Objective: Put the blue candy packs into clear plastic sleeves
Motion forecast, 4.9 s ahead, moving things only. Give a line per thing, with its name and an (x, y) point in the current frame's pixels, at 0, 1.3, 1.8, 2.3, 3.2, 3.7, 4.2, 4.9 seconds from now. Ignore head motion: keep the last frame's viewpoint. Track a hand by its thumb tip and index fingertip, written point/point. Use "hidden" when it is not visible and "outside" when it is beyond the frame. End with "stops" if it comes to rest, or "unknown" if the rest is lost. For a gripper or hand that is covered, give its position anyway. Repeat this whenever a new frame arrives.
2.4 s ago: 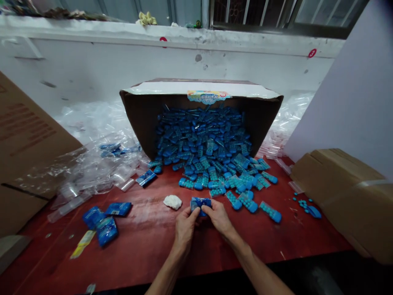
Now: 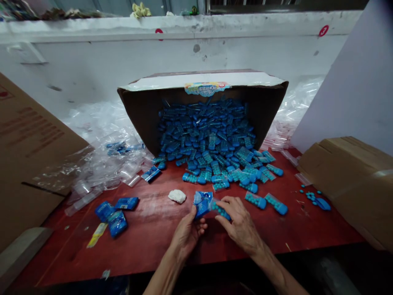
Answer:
blue candy pack: (221, 211) (205, 216) (207, 218) (204, 216) (138, 213) stops
blue candy pack: (256, 200) (256, 200) (256, 200) (256, 200) (256, 200) (256, 200) (256, 200) (228, 204)
blue printed plastic sleeve: (203, 209) (205, 216) (207, 218) (204, 216) (138, 213) stops
blue printed plastic sleeve: hidden hidden hidden hidden (202, 200) (201, 208) (204, 206) (203, 210)
left hand: (197, 207)/(201, 214) (203, 210)/(207, 209) (207, 224)/(215, 218) (209, 222)/(215, 214) (200, 204)/(195, 201) (202, 205)/(203, 210) (207, 204)/(208, 211) (200, 210)/(201, 216)
right hand: (220, 215)/(215, 204) (212, 226)/(210, 205) (211, 240)/(204, 206) (210, 228)/(205, 209) (209, 200)/(207, 200) (206, 202)/(205, 202) (213, 199)/(212, 209) (223, 208)/(221, 200)

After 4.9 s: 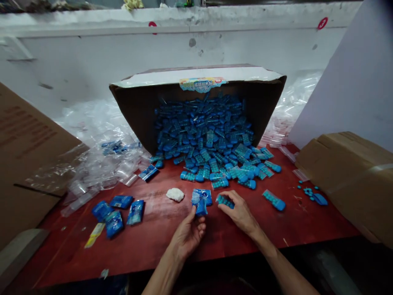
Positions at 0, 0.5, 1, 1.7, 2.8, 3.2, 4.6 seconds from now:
blue candy pack: (225, 202) (216, 211) (215, 212) (210, 212) (206, 224) (205, 221) (206, 219)
blue printed plastic sleeve: (201, 208) (202, 209) (202, 209) (201, 210) (205, 222) stops
left hand: (198, 207)/(199, 213) (196, 206)/(201, 214) (197, 207)/(202, 209) (202, 206)/(205, 208) (202, 224)/(212, 215) (207, 220)/(212, 215) (208, 223)/(216, 220)
right hand: (221, 205)/(219, 197) (213, 214)/(211, 195) (213, 219)/(212, 196) (210, 220)/(206, 199) (215, 251)/(205, 198) (213, 243)/(203, 204) (212, 238)/(205, 207)

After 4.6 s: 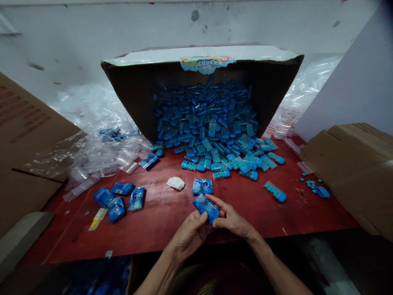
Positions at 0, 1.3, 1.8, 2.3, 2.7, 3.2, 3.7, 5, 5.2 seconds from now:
left hand: (209, 212)/(217, 209) (205, 207)/(206, 204) (207, 208)/(208, 202) (204, 210)/(206, 206) (202, 209)/(206, 208) (204, 213)/(206, 211) (203, 213)/(205, 214) (102, 230)/(102, 216) (164, 193)/(166, 180)
right hand: (212, 227)/(205, 196) (214, 216)/(204, 206) (210, 214)/(209, 199) (210, 214)/(209, 199) (210, 217)/(208, 201) (208, 221)/(205, 204) (208, 219)/(207, 201) (194, 212)/(188, 201) (168, 205)/(170, 187)

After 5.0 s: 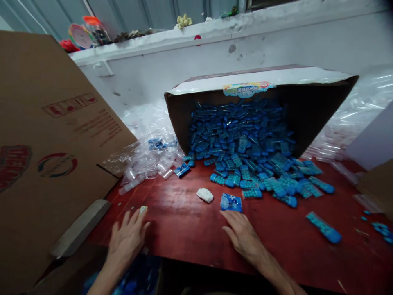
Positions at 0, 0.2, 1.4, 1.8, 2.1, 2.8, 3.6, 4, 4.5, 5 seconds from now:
blue candy pack: (324, 227) (324, 227) (324, 227) (324, 227) (324, 227) (324, 227) (268, 221) (251, 225) (248, 227) (249, 227)
blue printed plastic sleeve: hidden hidden (232, 203) (230, 209) (230, 206) (239, 210) (228, 217) stops
left hand: (146, 223)/(146, 211) (196, 201)/(197, 189) (228, 205)/(220, 199) (233, 208)/(232, 213) (234, 205)/(232, 209) (242, 209)/(241, 216) (225, 212)/(226, 218) (226, 211)/(228, 219) (224, 211)/(227, 218) (223, 209)/(226, 217)
right hand: (225, 227)/(219, 214) (200, 214)/(202, 196) (239, 203)/(235, 204) (236, 207)/(233, 208) (239, 206)/(236, 209) (243, 208)/(241, 213) (270, 226)/(262, 212) (249, 232)/(245, 212) (247, 234)/(243, 217) (247, 234)/(242, 216)

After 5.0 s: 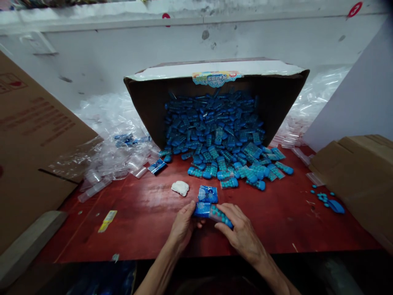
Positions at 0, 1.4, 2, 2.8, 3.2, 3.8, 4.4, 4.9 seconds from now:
blue candy pack: (220, 216) (211, 220) (211, 218) (208, 222) (199, 222) (113, 227) stops
blue printed plastic sleeve: (202, 210) (210, 218) (211, 218) (208, 222) (199, 222) (113, 227) stops
left hand: (197, 203)/(201, 210) (209, 220)/(217, 212) (212, 218)/(218, 214) (209, 226)/(216, 217) (202, 225)/(205, 219) (129, 224)/(114, 214) (208, 202)/(209, 206) (213, 198)/(213, 205)
right hand: (219, 223)/(215, 207) (218, 247)/(213, 196) (221, 236)/(217, 194) (217, 243)/(212, 202) (214, 231)/(208, 205) (213, 195)/(212, 196) (211, 201)/(210, 200) (215, 197)/(215, 205)

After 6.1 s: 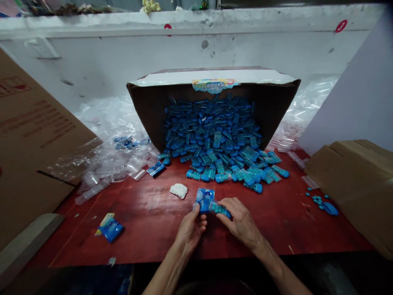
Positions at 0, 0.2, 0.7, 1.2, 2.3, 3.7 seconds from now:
blue candy pack: (220, 210) (220, 210) (216, 211) (219, 210) (217, 216) (211, 222)
blue printed plastic sleeve: (204, 206) (204, 207) (203, 208) (204, 208) (204, 210) (210, 221)
left hand: (199, 204)/(202, 212) (198, 205)/(201, 213) (199, 206)/(201, 213) (199, 207)/(202, 214) (199, 206)/(203, 208) (212, 221)/(218, 216)
right hand: (220, 215)/(217, 207) (220, 215)/(217, 207) (220, 218)/(214, 206) (222, 217)/(217, 206) (219, 223)/(214, 212) (224, 239)/(210, 200)

